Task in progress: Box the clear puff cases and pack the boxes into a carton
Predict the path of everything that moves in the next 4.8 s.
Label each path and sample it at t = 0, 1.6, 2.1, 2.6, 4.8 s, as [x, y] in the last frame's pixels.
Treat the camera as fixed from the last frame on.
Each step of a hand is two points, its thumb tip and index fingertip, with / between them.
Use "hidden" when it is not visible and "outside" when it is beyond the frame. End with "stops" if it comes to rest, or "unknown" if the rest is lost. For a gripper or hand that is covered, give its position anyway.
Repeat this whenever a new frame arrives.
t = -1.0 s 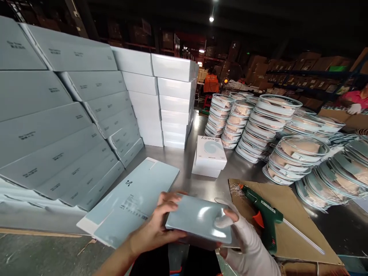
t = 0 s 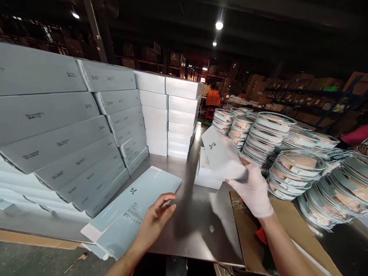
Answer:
green hot glue gun: [262, 234] [262, 234] [262, 234] [262, 234] [263, 258]
light blue product box: [133, 209] [193, 252] [199, 207] [211, 221] [188, 250]
right hand: [228, 180]/[236, 163] outside [247, 231]/[261, 193] [233, 219]/[234, 196] [255, 255]/[251, 265]

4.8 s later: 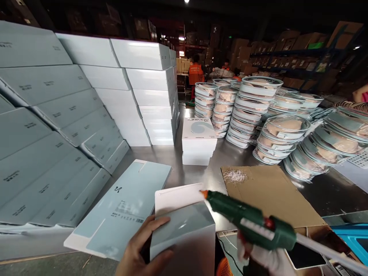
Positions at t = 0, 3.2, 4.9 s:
green hot glue gun: [253, 222] [263, 203] hidden
light blue product box: [183, 230] [175, 216] [187, 205]
clear oval puff case: [286, 126] [174, 210] hidden
left hand: [167, 247]/[165, 220] [153, 261]/[157, 205] [184, 208]/[186, 191]
right hand: [246, 221]/[243, 229] [220, 226]/[208, 190] unknown

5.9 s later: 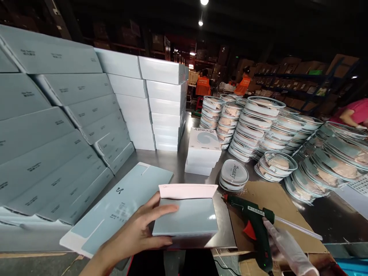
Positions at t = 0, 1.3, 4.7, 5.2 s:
light blue product box: [185, 217] [212, 208] [211, 131] [211, 131]
light blue product box: [120, 207] [120, 207] [184, 236] [182, 241]
left hand: [168, 236]/[176, 209] [159, 203]/[157, 182] [175, 259]/[179, 228] unknown

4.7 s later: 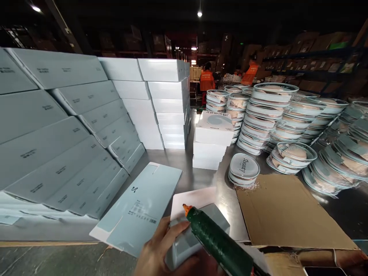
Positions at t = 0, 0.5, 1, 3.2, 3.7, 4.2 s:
light blue product box: [195, 230] [194, 235] [193, 240] [177, 215] [205, 221] [195, 215]
clear oval puff case: [244, 169] [244, 169] [244, 169] [262, 157] [206, 196] [196, 198]

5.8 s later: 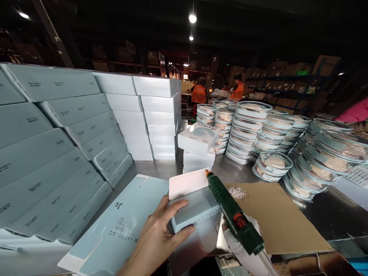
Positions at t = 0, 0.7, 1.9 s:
green hot glue gun: [233, 215] [252, 212] [252, 212]
light blue product box: [194, 211] [188, 223] [202, 225]
left hand: [189, 222]/[188, 203] [173, 246]/[179, 217] [151, 219]/[157, 199]
right hand: [221, 222]/[222, 225] [263, 214]/[265, 224] [208, 240]/[213, 213]

